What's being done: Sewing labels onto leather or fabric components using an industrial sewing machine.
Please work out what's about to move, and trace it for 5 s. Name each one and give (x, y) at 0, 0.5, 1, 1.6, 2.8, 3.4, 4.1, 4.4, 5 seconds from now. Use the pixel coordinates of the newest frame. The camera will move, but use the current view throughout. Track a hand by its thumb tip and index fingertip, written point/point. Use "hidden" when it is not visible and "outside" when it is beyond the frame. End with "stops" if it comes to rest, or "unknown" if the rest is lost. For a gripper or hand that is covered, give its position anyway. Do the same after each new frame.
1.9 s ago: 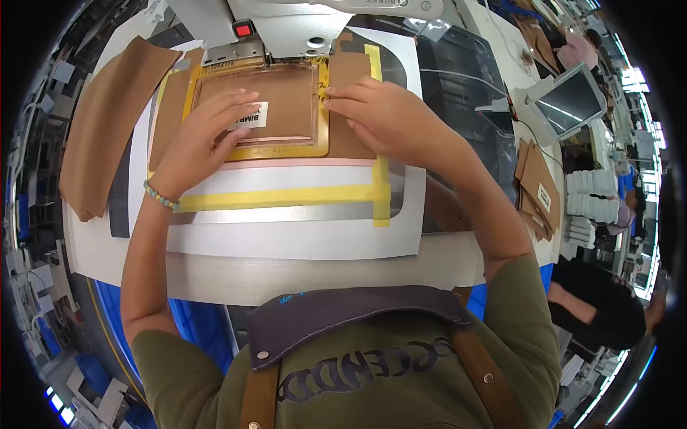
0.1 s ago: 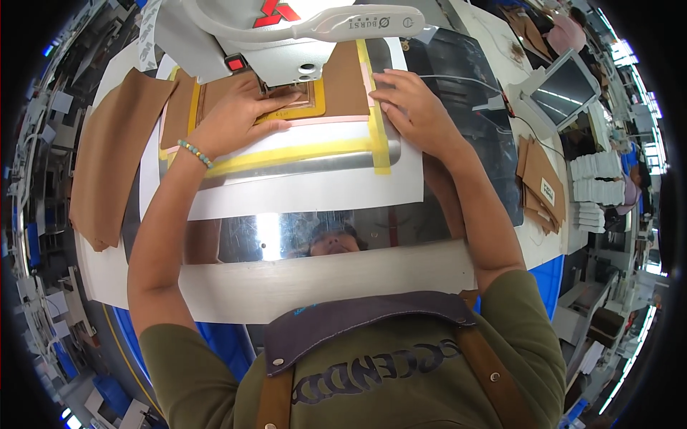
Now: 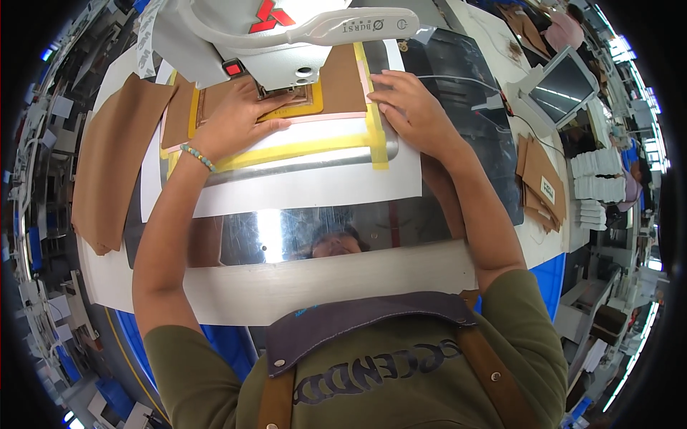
brown fabric panel with sewn labelled pocket: (268, 90) (281, 94) (271, 93) (347, 81) (206, 217) (192, 249) (186, 348) (190, 338) hidden
sewing template with yellow frame: (266, 109) (273, 117) (359, 109) stops
left hand: (283, 127)/(291, 100) (192, 116)/(197, 96) (150, 133)/(145, 116) (241, 98)/(234, 89) (165, 297)/(154, 277) (153, 282)/(145, 272) (188, 386)/(179, 383) (208, 382)/(206, 381) (167, 323)/(157, 319)
right hand: (387, 107)/(374, 99) (377, 116)/(366, 106) (441, 128)/(428, 113) (417, 180)/(405, 170) (425, 170)/(407, 160) (420, 164)/(404, 152) (421, 161)/(403, 146) (422, 163)/(404, 149) (421, 172)/(407, 157)

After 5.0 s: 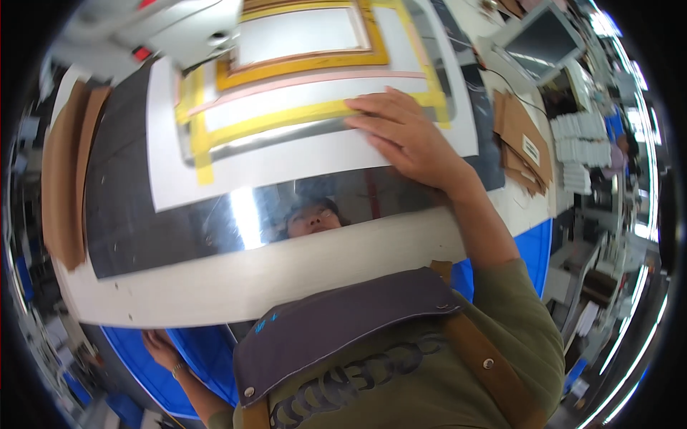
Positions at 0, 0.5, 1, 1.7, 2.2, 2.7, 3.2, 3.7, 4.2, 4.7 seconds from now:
small translucent white backing piece: hidden hidden hidden hidden (224, 114) (245, 114) (247, 115) (233, 123) (267, 30) (242, 59)
left hand: (150, 331)/(140, 329) (83, 264)/(77, 243) (234, 165)/(254, 148) (221, 142)/(222, 115) (231, 133)/(220, 114) (236, 133)/(223, 127) (235, 131)/(223, 126) (240, 130)/(231, 120) (220, 131)/(215, 104) (234, 132)/(215, 94)
right hand: (371, 136)/(352, 121) (526, 109)/(527, 91) (561, 199)/(561, 190) (354, 136)/(346, 98) (339, 141)/(327, 103) (273, 123)/(269, 102) (268, 123)/(274, 110) (258, 125)/(254, 114) (285, 23)/(280, 23) (256, 64)/(246, 61)

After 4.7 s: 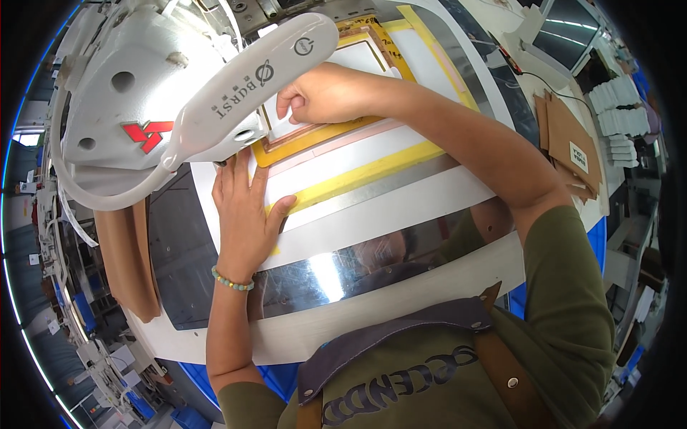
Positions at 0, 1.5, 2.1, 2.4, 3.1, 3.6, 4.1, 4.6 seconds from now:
left hand: (292, 194)/(264, 156) (290, 188)/(264, 150) (288, 187)/(262, 153) (286, 187)/(261, 151) (284, 186)/(262, 155) (285, 186)/(262, 155) (290, 184)/(266, 152) (185, 194)/(167, 179)
right hand: (297, 119)/(286, 116) (391, 82)/(379, 81) (393, 82)/(377, 80) (395, 88)/(381, 84) (392, 84)/(386, 85) (390, 88)/(387, 94) (305, 97)/(298, 108) (371, 82)/(346, 78)

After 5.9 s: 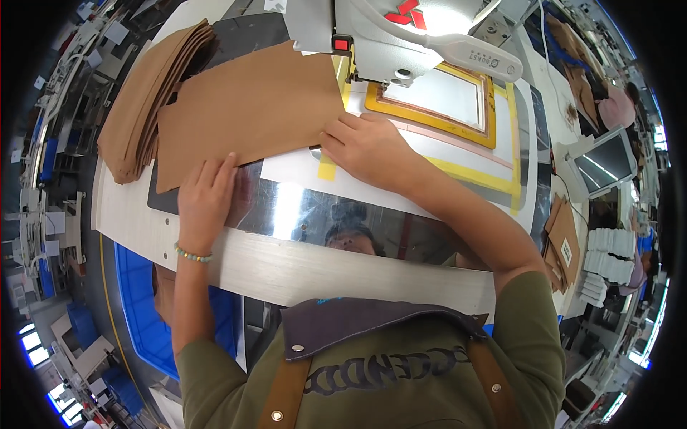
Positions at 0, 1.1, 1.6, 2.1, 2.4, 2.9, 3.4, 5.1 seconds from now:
large brown fabric panel: (252, 110) (433, 97) (436, 97) (438, 97) (433, 95) (431, 100) stops
small brown pocket piece with white label: (565, 242) (565, 242) (565, 242) (565, 242) (565, 242) (565, 242) (565, 242) (509, 102)
left hand: (230, 176)/(231, 157) (331, 117)/(357, 102) (327, 128)/(340, 93) (330, 131)/(342, 99) (324, 124)/(329, 100) (326, 131)/(334, 103) (318, 123)/(330, 100) (289, 119)/(298, 99)
right hand: (332, 152)/(327, 141) (505, 164)/(506, 162) (489, 176)/(503, 150) (493, 180)/(505, 157) (495, 181)/(508, 154) (497, 180)/(506, 155) (490, 180)/(503, 155) (518, 100)/(513, 93)

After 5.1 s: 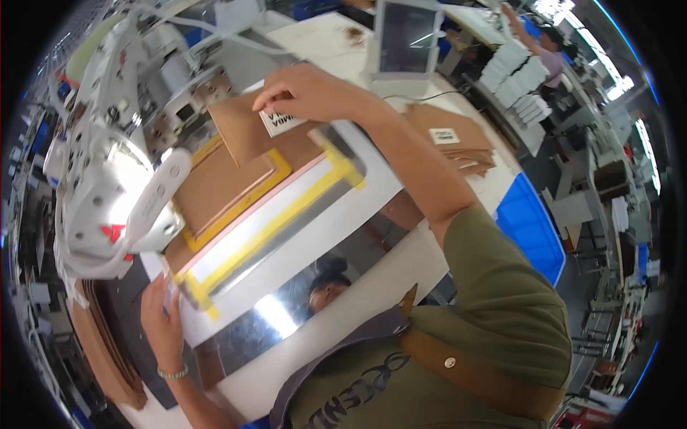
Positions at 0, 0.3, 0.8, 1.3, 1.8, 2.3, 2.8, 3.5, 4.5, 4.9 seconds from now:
large brown fabric panel: (228, 188) (228, 188) (228, 188) (228, 188) (228, 188) (228, 188) (228, 188) (228, 188) (254, 219) (254, 218)
small brown pocket piece with white label: (263, 123) (220, 174) (220, 184) (221, 184) (227, 181) (225, 179) (223, 175) (232, 188) (251, 220) (251, 218)
sewing template with yellow frame: (249, 209) (249, 209) (249, 209) (249, 209) (249, 209) (249, 209) (249, 209) (249, 209) (275, 244) (276, 243)
left hand: (173, 295)/(165, 278) (181, 278)/(179, 255) (177, 231)/(178, 209) (180, 224)/(185, 201) (179, 211)/(181, 194) (178, 218)/(173, 189) (180, 210)/(175, 183) (182, 221)/(183, 205) (208, 273)/(208, 257) (229, 258)/(230, 230)
right hand: (268, 112)/(263, 110) (221, 161)/(220, 165) (215, 178)/(210, 182) (211, 185)/(207, 186) (215, 209)/(203, 220) (212, 217)/(201, 230) (211, 213)/(200, 224) (215, 214)/(204, 221) (270, 188)/(252, 185) (293, 182)/(271, 173)

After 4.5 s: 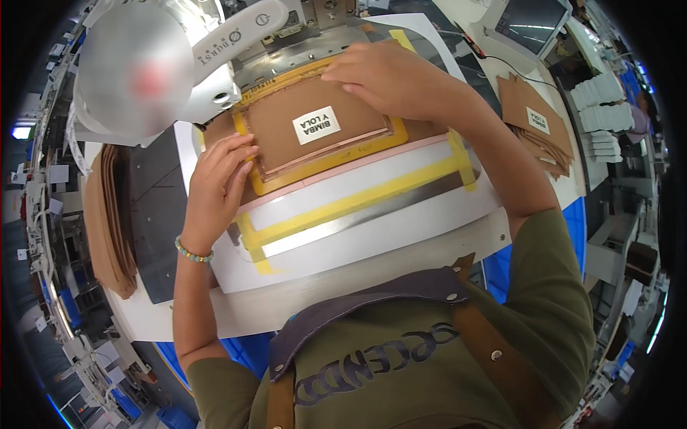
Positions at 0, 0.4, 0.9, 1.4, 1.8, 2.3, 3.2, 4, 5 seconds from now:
large brown fabric panel: (320, 120) (318, 120) (315, 121) (310, 123) (296, 127) (267, 137) (225, 161) (224, 164) (223, 141)
small brown pocket piece with white label: (317, 119) (315, 118) (314, 118) (309, 120) (294, 124) (264, 136) (220, 161) (219, 161) (213, 140)
sewing template with yellow frame: (331, 156) (330, 156) (322, 157) (317, 156) (302, 160) (274, 171) (229, 191) (227, 192) (224, 168)
left hand: (246, 164)/(252, 147) (275, 156)/(287, 124) (283, 153)/(284, 121) (282, 151)/(281, 119) (291, 147)/(291, 119) (287, 146)/(287, 118) (253, 148)/(254, 123) (260, 201)/(262, 162) (252, 184)/(257, 141)
right hand: (349, 93)/(329, 84) (375, 97)/(353, 80) (381, 98)/(358, 81) (375, 94)/(356, 82) (358, 98)/(341, 89) (328, 109)/(309, 98) (312, 131)/(299, 120) (287, 137)/(259, 136) (333, 92)/(309, 80)

